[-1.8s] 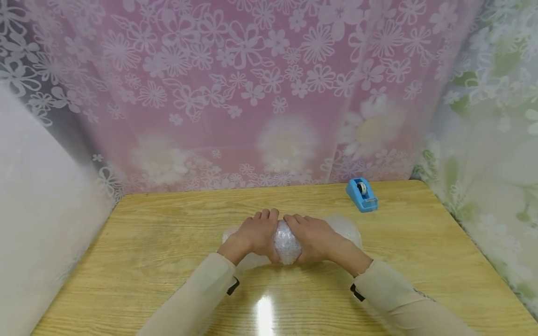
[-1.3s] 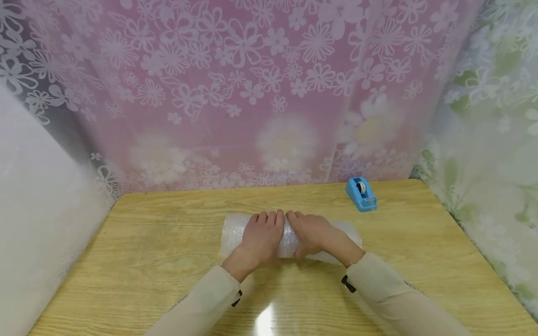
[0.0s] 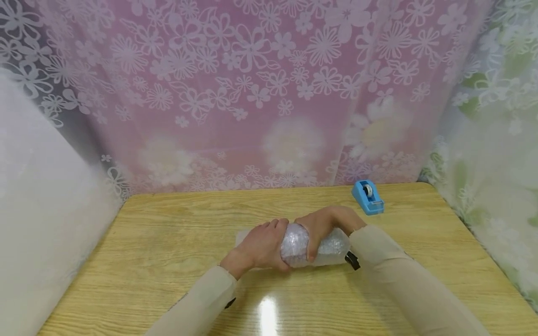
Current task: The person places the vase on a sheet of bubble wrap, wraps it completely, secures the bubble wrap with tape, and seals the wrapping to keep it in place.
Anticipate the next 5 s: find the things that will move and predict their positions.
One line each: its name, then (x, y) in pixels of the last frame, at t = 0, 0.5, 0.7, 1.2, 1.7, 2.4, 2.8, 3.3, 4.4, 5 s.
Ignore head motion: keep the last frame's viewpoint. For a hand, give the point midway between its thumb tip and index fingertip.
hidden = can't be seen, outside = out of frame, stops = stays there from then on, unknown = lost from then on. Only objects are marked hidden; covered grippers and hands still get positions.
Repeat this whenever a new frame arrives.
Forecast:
right hand: (306, 247) (305, 245) (302, 240) (300, 240) (300, 236) (313, 216) (385, 194) (386, 205) (382, 210) (378, 215)

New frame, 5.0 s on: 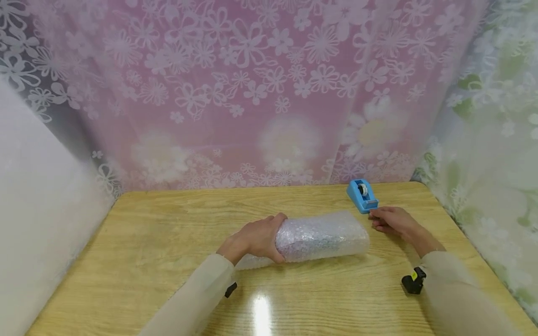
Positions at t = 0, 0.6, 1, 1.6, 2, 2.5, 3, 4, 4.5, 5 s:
strip of clear tape: (370, 213) (369, 215) (336, 225) (291, 244) (291, 241) (292, 241) (293, 240) (294, 240) (297, 241) (301, 234)
left hand: (292, 242) (292, 241) (293, 240) (293, 241) (293, 241) (299, 240) stops
right hand: (373, 214) (378, 212) (349, 223) (301, 240) (301, 241) (301, 242) (302, 240) (304, 243) (308, 247) (315, 231)

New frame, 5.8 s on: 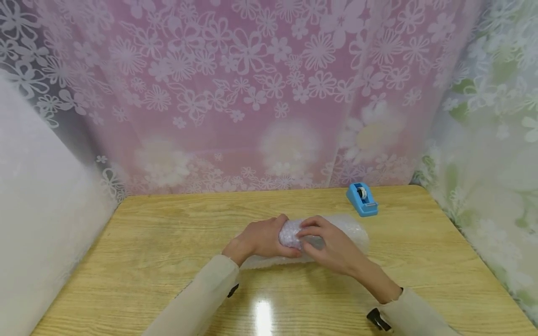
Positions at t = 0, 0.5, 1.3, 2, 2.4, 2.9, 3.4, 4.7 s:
left hand: (299, 241) (300, 241) (300, 242) (303, 241) (302, 240) (302, 235) (302, 228) (296, 220)
right hand: (303, 241) (302, 239) (299, 237) (299, 226) (298, 226) (301, 223) (311, 229) (314, 248)

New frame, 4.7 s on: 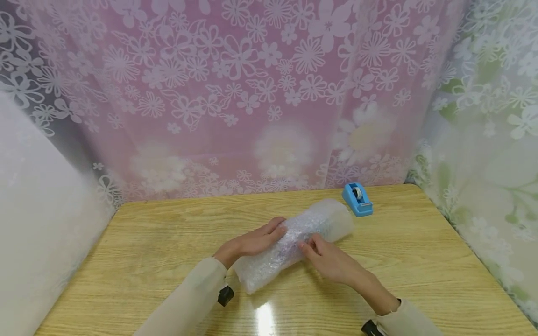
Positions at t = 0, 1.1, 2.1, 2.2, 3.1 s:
vase rolled in bubble wrap: (294, 243) (288, 243) (283, 234) (283, 233) (282, 229)
left hand: (292, 222) (286, 228) (280, 216) stops
right hand: (310, 249) (303, 227) (297, 214) stops

